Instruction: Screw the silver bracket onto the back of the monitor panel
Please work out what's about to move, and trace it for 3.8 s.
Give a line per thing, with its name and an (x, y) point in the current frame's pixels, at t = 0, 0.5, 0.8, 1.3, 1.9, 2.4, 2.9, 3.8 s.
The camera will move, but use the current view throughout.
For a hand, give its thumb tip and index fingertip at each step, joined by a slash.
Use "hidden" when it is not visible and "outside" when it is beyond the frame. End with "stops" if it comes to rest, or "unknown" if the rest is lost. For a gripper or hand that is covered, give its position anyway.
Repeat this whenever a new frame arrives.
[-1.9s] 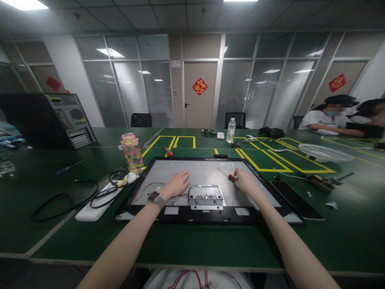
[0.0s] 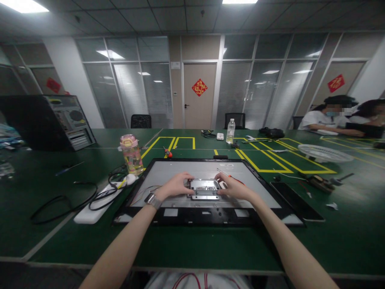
orange and black screwdriver: (233, 178) (233, 178) (233, 178) (233, 178) (233, 178) (233, 178) (230, 177) (209, 180)
silver metal bracket: (205, 189) (206, 197) stops
left hand: (195, 194)/(197, 180) (194, 206)/(198, 188) (193, 204)/(198, 186) (191, 205)/(196, 187) (195, 206)/(199, 187) (197, 204)/(207, 192) (201, 191)/(203, 185) (208, 185)/(212, 179)
right hand: (219, 192)/(216, 182) (223, 205)/(215, 185) (223, 203)/(215, 185) (222, 203)/(214, 185) (221, 205)/(213, 189) (217, 204)/(208, 189) (218, 178)/(217, 170) (210, 175)/(209, 180)

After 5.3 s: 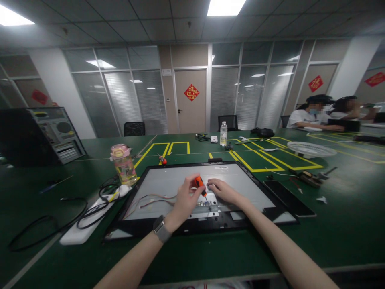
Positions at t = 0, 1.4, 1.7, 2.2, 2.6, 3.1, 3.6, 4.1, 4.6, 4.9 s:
left hand: (203, 187)/(199, 175) (203, 180)/(205, 177) (200, 179)/(205, 174) (203, 185)/(206, 179) (197, 182)/(204, 174) (197, 179)/(201, 171) (199, 184)/(206, 175) (200, 184)/(204, 178) stops
right hand: (209, 186)/(205, 186) (210, 188)/(205, 185) (210, 188)/(205, 185) (215, 200)/(210, 190) (217, 205)/(210, 191) (217, 202)/(210, 191) (218, 205)/(210, 191) (217, 205)/(209, 190) (217, 205)/(210, 191) (219, 211)/(209, 190)

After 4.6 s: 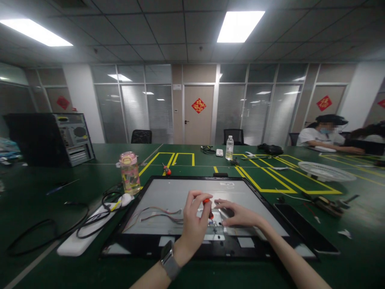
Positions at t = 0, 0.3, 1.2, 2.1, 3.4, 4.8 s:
orange and black screwdriver: (210, 212) (211, 213) (208, 215) (212, 211) (202, 195) (205, 201)
left hand: (206, 203)/(211, 198) (207, 202)/(211, 197) (204, 210)/(206, 200) (213, 212)/(213, 201) (204, 193)/(204, 185) (201, 198)/(206, 188)
right hand: (223, 226)/(215, 208) (225, 233)/(214, 208) unknown

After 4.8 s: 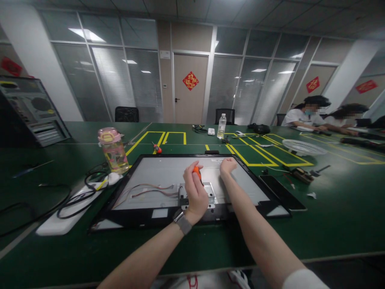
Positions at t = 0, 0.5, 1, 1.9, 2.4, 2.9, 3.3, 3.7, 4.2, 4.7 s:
left hand: (194, 173)/(198, 164) (196, 171)/(198, 163) (203, 172)/(202, 166) (202, 172)/(208, 166) (202, 170)/(204, 165) (201, 169)/(202, 167) (200, 168)/(203, 165) stops

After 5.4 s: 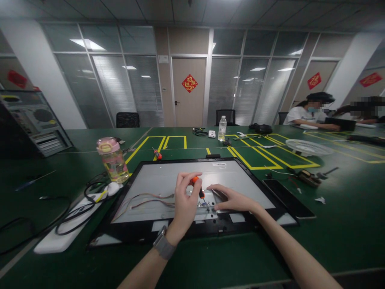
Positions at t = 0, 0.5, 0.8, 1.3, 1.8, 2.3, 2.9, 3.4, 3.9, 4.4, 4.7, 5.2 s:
left hand: (198, 179)/(202, 175) (195, 178)/(202, 170) (201, 180)/(200, 176) (196, 178)/(201, 175) (190, 177)/(199, 171) (194, 177)/(201, 173) (197, 179)/(201, 174) (197, 179)/(200, 174) (197, 178)/(200, 170) (192, 177)/(200, 172) stops

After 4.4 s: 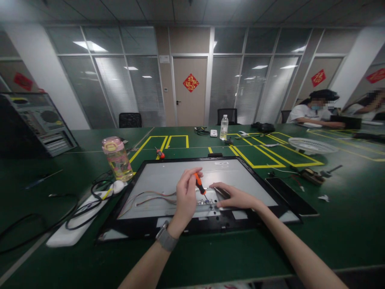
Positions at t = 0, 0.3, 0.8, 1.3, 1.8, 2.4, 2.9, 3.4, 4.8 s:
left hand: (194, 175)/(203, 170) (196, 175)/(201, 169) (196, 176)/(203, 169) (199, 176)/(204, 170) (200, 177)/(204, 174) (195, 176)/(202, 169) (200, 177)/(203, 170) (201, 177)/(204, 170) (203, 178)/(204, 172)

